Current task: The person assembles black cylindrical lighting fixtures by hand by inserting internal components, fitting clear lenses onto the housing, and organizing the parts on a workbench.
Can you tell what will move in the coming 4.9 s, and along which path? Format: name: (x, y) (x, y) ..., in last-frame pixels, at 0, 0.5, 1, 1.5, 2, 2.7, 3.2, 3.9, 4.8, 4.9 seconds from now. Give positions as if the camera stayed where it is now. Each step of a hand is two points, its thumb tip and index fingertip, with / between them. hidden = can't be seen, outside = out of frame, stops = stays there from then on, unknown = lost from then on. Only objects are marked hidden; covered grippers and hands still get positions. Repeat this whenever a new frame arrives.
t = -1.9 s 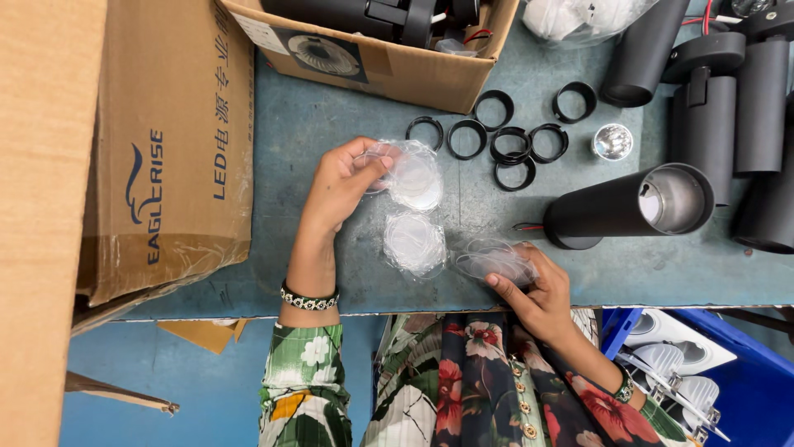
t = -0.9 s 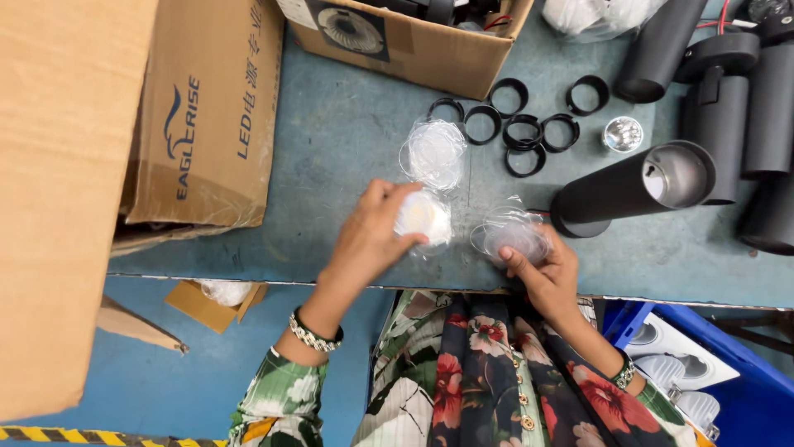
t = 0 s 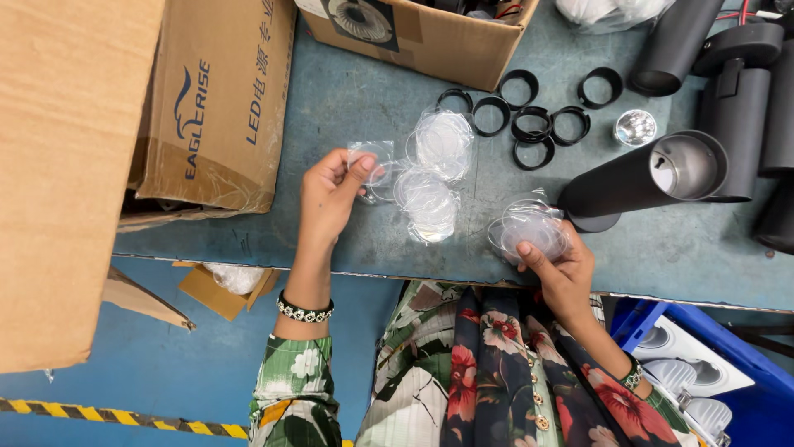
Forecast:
clear lens in plastic wrap: (375, 171) (418, 132) hidden hidden hidden hidden hidden hidden hidden hidden
clear lens in plastic wrap: hidden hidden (423, 188) (386, 183) (390, 182) (392, 165) (399, 138) (430, 137) hidden hidden
left hand: (370, 159)/(375, 160) (414, 129)/(409, 109) (434, 209)/(409, 156) (390, 180)/(397, 181) (383, 179)/(385, 159) (403, 175)/(398, 157) (415, 141)/(410, 128) (433, 151)/(418, 117) (399, 185)/(392, 165) (398, 187)/(392, 169)

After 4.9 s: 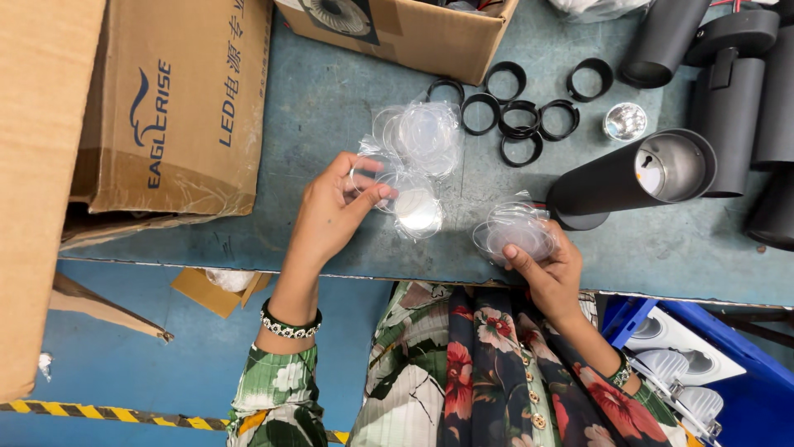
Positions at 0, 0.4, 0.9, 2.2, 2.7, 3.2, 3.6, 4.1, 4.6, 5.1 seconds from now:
stack of clear lenses: (512, 233) (512, 233) (511, 235) (512, 235) (511, 236) (511, 237) (505, 243) (508, 232) (485, 185) (461, 143)
large pile of clear lenses: (421, 137) (421, 137) (421, 137) (421, 137) (421, 137) (421, 137) (421, 137) (421, 137) (436, 129) (462, 140)
small pile of clear lenses: (416, 209) (416, 209) (423, 220) (428, 237) (423, 213) (426, 214) (427, 223) (403, 175) (434, 129) hidden
clear lens in plastic wrap: (376, 179) (396, 203) hidden hidden hidden hidden hidden hidden hidden hidden
left hand: (384, 189)/(378, 170) (400, 218)/(399, 199) (419, 241)/(418, 203) (432, 263)/(427, 225) (425, 230)/(421, 184) (422, 235)/(417, 187) (424, 240)/(419, 188) (407, 180)/(400, 145) (437, 136)/(409, 82) (444, 119)/(448, 104)
right hand: (510, 250)/(517, 227) (509, 249)/(517, 228) (509, 250)/(516, 228) (509, 251)/(516, 228) (508, 252)/(515, 226) (508, 252)/(511, 230) (502, 256)/(510, 234) (502, 246)/(505, 228) (481, 197)/(492, 173) (461, 159)/(481, 132)

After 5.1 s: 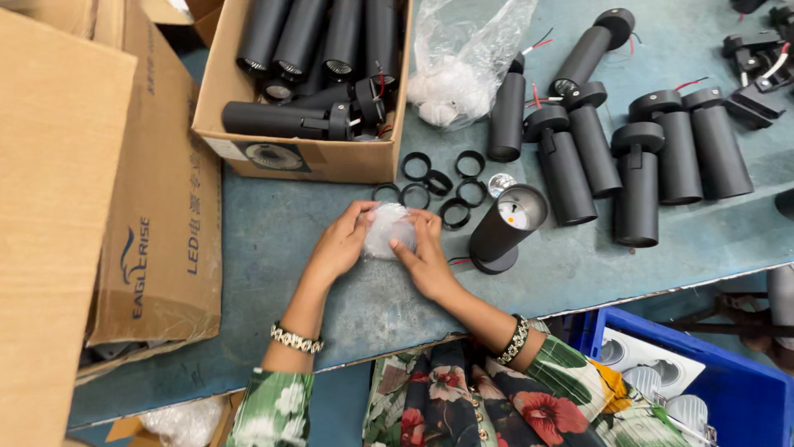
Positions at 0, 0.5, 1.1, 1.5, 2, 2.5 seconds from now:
stack of clear lenses: (390, 231) (389, 239) (374, 270) (394, 274) (393, 260) (394, 268)
large pile of clear lenses: (390, 228) (387, 239) (370, 271) (389, 275) (393, 262) (393, 270)
left hand: (371, 216)/(373, 205) (402, 250)/(376, 211) (389, 282)/(366, 248) (392, 288)/(390, 247) (376, 249)/(383, 223) (403, 279)/(386, 237)
right hand: (392, 243)/(403, 220) (394, 261)/(407, 215) (394, 291)/(389, 240) (387, 300)/(399, 248) (384, 293)/(394, 228) (395, 292)/(390, 244)

